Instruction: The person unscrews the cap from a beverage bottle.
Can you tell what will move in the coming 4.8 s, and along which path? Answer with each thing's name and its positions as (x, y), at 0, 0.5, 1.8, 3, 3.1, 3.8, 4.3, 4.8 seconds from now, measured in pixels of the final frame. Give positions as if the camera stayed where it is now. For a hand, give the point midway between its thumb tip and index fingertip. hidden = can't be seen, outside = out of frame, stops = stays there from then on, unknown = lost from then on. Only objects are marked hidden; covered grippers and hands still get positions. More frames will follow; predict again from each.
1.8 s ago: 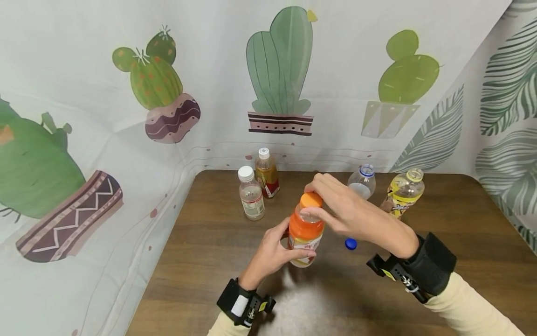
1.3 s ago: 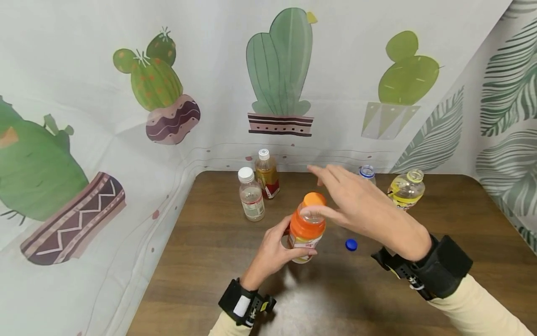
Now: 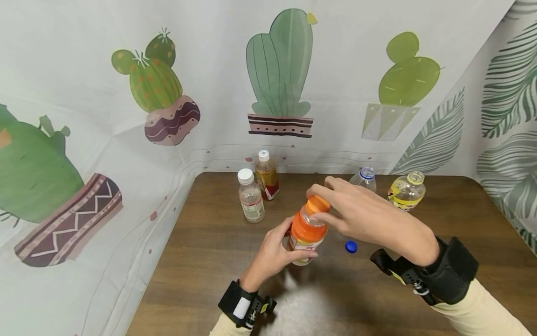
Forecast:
orange-labeled bottle: (308, 233) (307, 234) (306, 233) (279, 218) (279, 218) stops
orange bottle cap: (318, 204) (318, 206) (320, 202) (309, 240) stops
left hand: (307, 235) (307, 235) (305, 234) (279, 221) (279, 222) (278, 220) (279, 220) (283, 220)
right hand: (306, 212) (302, 205) (307, 208) (303, 238) (303, 238) (302, 240) (306, 209) (297, 201)

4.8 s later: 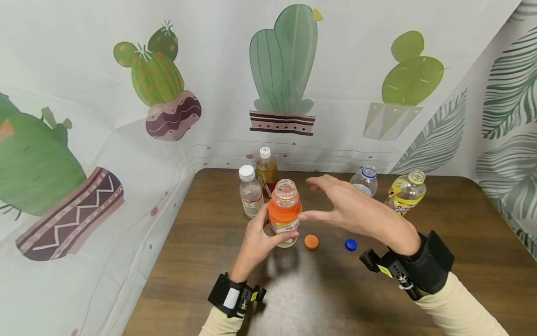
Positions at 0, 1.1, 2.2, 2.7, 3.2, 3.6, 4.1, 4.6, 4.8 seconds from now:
orange-labeled bottle: (284, 215) (301, 217) (311, 198) (314, 201) (312, 203) (295, 209) stops
left hand: (285, 218) (295, 220) (280, 213) (280, 213) (279, 214) (275, 213) (270, 214) (263, 220) (259, 222)
right hand: (300, 198) (293, 198) (310, 183) (312, 187) (311, 187) (314, 178) (287, 143) (261, 147) (258, 149)

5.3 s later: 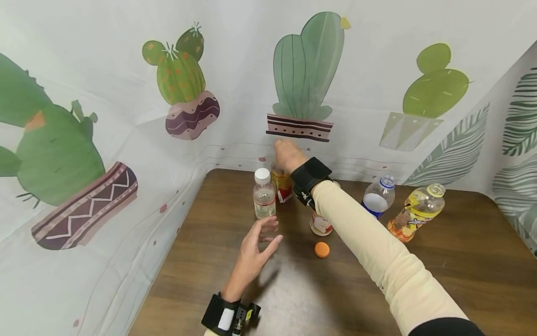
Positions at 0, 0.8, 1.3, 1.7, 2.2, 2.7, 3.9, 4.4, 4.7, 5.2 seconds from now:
gold and red labeled tea bottle: (283, 182) (289, 169) (297, 195) (310, 232) (314, 235) (312, 235) (314, 245) (312, 237) (311, 234) (314, 232)
white printed tea bottle cap: (283, 149) (292, 139) (305, 158) (316, 199) (320, 209) (330, 205) (326, 217) (325, 214) (326, 207) (327, 204)
left hand: (275, 227) (275, 227) (276, 220) (303, 236) (310, 240) (310, 239) (312, 248) (309, 240) stops
right hand: (273, 159) (286, 141) (296, 160) (307, 201) (319, 193) (320, 204) (315, 220) (321, 203) (316, 210) (317, 207)

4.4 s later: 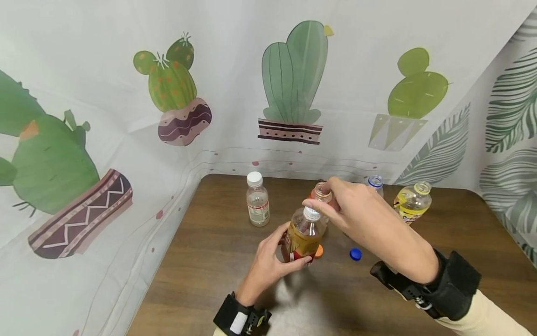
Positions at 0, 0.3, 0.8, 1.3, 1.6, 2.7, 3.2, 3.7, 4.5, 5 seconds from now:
gold and red labeled tea bottle: (304, 237) (303, 234) (305, 232) (305, 234) (306, 236) (310, 238) (312, 240) stops
white printed tea bottle cap: (312, 213) (314, 206) (314, 203) (313, 207) (315, 210) (323, 212) (326, 211) (325, 213) stops
left hand: (300, 240) (300, 238) (300, 236) (301, 238) (303, 238) (307, 241) (309, 242) stops
right hand: (308, 202) (304, 210) (305, 207) (312, 189) (317, 198) (312, 211) (316, 213) (314, 212) (316, 217) (318, 217)

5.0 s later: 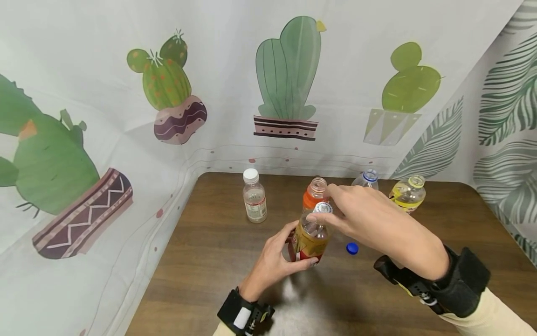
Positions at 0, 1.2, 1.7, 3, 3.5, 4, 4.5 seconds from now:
gold and red labeled tea bottle: (310, 238) (305, 233) (307, 233) (311, 233) (311, 234) (324, 237) (331, 241)
white printed tea bottle cap: (323, 209) (359, 212) (397, 254) (404, 300) stops
left hand: (307, 240) (302, 237) (303, 238) (307, 238) (307, 238) (319, 241) (326, 244)
right hand: (313, 212) (346, 215) (388, 258) (394, 299) (389, 282) (341, 226) (327, 228)

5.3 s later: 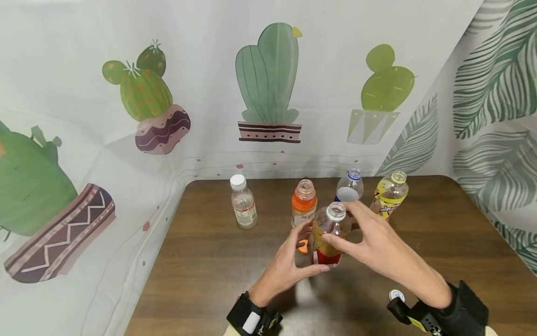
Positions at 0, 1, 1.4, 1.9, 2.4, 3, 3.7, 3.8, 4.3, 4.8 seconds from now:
gold and red labeled tea bottle: (330, 237) (409, 254) (406, 253) (412, 254) stops
small clear bottle with white cap: (243, 203) (243, 203) (243, 203) (243, 203) (243, 203) (243, 203) (243, 203) (244, 203) (248, 204) (259, 203)
left hand: (314, 242) (287, 231) (287, 231) (285, 232) (270, 230) (243, 225) (240, 225) (242, 225) (242, 225) (237, 221)
right hand: (326, 223) (412, 242) (411, 245) (419, 226) (338, 199) (250, 183) (237, 183) (237, 183) (241, 187) (253, 184)

